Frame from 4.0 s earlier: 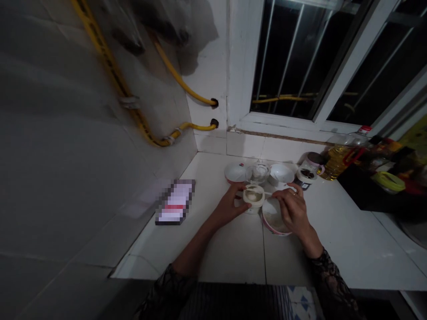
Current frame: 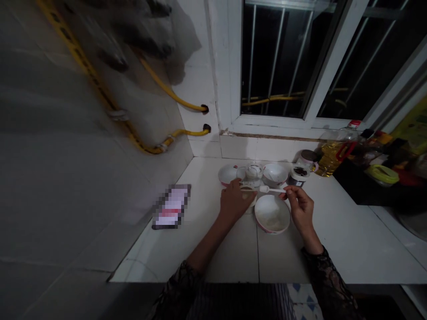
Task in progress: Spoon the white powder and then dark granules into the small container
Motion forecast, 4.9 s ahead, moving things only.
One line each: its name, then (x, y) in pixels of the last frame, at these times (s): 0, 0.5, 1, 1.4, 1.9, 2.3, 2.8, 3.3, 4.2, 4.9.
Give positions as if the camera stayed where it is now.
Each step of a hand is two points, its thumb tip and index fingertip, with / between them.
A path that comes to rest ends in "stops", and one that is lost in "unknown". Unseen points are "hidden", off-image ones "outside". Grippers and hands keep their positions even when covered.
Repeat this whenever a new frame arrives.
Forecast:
small white plastic spoon: (274, 189) (276, 188) (275, 191) (274, 191) (271, 205) (276, 211) (275, 208) (277, 205) (278, 203) (253, 195)
left hand: (252, 192)/(241, 181) (249, 187)/(244, 182) (244, 198)/(242, 188) (240, 190)/(235, 186) (230, 200)/(235, 187) (236, 208)/(239, 188) (242, 210)/(239, 186) (243, 206)/(238, 190) stops
right hand: (287, 190)/(283, 191) (290, 189)/(287, 190) (288, 188)/(286, 190) (286, 188)/(285, 190) (278, 200)/(275, 204) (282, 202)/(279, 209) (281, 199)/(280, 203) (285, 197)/(284, 199) (285, 196)/(285, 198) (265, 196)/(256, 199)

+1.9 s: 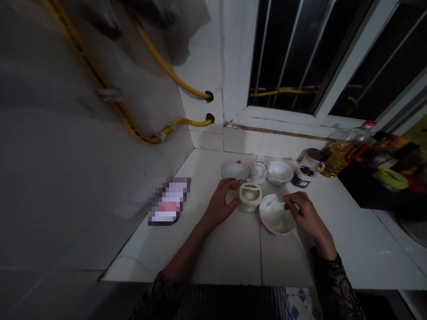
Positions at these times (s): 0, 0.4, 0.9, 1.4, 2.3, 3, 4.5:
small white plastic spoon: (278, 205) (282, 213) (281, 209) (284, 206) (284, 204) (260, 195) (275, 194)
left hand: (234, 198)/(239, 185) (240, 206)/(243, 185) (246, 209)/(244, 184) (248, 205)/(242, 188) stops
right hand: (286, 201)/(281, 204) (289, 204)/(286, 210) (289, 200)/(287, 204) (293, 198)/(291, 200) (293, 197)/(292, 199) (274, 197)/(265, 199) (288, 189)/(286, 196)

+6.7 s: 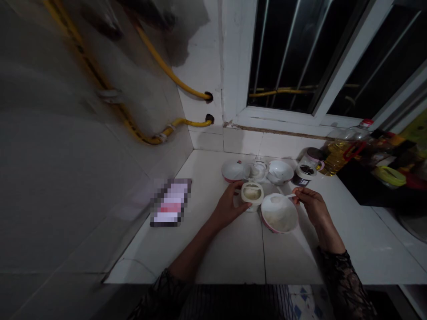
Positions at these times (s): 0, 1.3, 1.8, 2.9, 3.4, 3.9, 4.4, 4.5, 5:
small white plastic spoon: (284, 196) (279, 210) (285, 201) (271, 190) (274, 208) (284, 202) (273, 186) (267, 190) (280, 194)
right hand: (293, 191)/(293, 194) (283, 199)/(282, 203) (291, 193)/(290, 195) (286, 188)/(282, 192) (279, 199)/(277, 204) (290, 193)/(289, 195) (289, 183)/(285, 185) (279, 191)/(273, 192) (291, 185)/(290, 192)

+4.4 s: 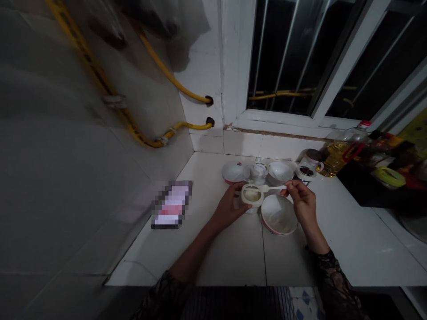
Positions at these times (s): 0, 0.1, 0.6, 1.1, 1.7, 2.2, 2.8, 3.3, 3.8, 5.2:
small white plastic spoon: (273, 188) (267, 191) (280, 196) (276, 212) (282, 204) (283, 203) (281, 200) (264, 196) (273, 201) (282, 207)
right hand: (288, 184)/(284, 187) (279, 193)/(273, 194) (290, 187)/(289, 193) (279, 202)/(279, 206) (287, 197)/(287, 198) (287, 195)/(287, 198) (289, 193)/(289, 195) (276, 198)/(269, 201) (282, 198)/(278, 202) (289, 198)/(287, 200)

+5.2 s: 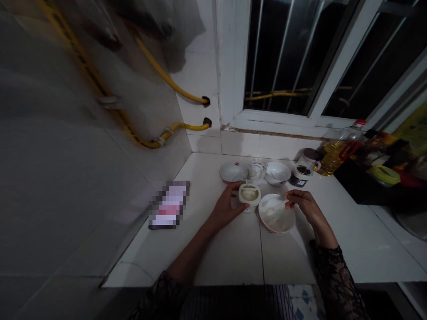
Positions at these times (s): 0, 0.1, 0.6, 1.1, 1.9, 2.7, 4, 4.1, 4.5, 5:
small white plastic spoon: (280, 205) (280, 205) (281, 203) (261, 197) (273, 213) (279, 204) (282, 197) (283, 205) (276, 211) (281, 206)
right hand: (286, 197)/(285, 199) (286, 197)/(285, 198) (287, 195)/(286, 197) (271, 198)/(264, 201) (277, 204)/(279, 212) (287, 195)/(286, 197) (289, 191)/(288, 197) (288, 195)/(287, 203) (281, 200)/(280, 204) (287, 195)/(286, 197)

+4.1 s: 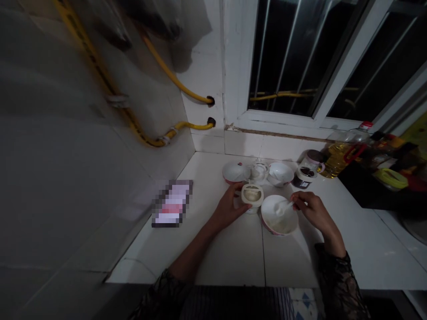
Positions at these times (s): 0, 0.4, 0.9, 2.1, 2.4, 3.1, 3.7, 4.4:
small white plastic spoon: (286, 207) (279, 212) (284, 207) (282, 195) (274, 212) (283, 206) (277, 194) (285, 199)
right hand: (292, 197)/(291, 205) (284, 202)/(283, 206) (290, 197)/(289, 199) (294, 190)/(291, 194) (281, 203)/(280, 211) (289, 198)/(289, 200) (289, 188)/(288, 192) (295, 191)/(292, 196)

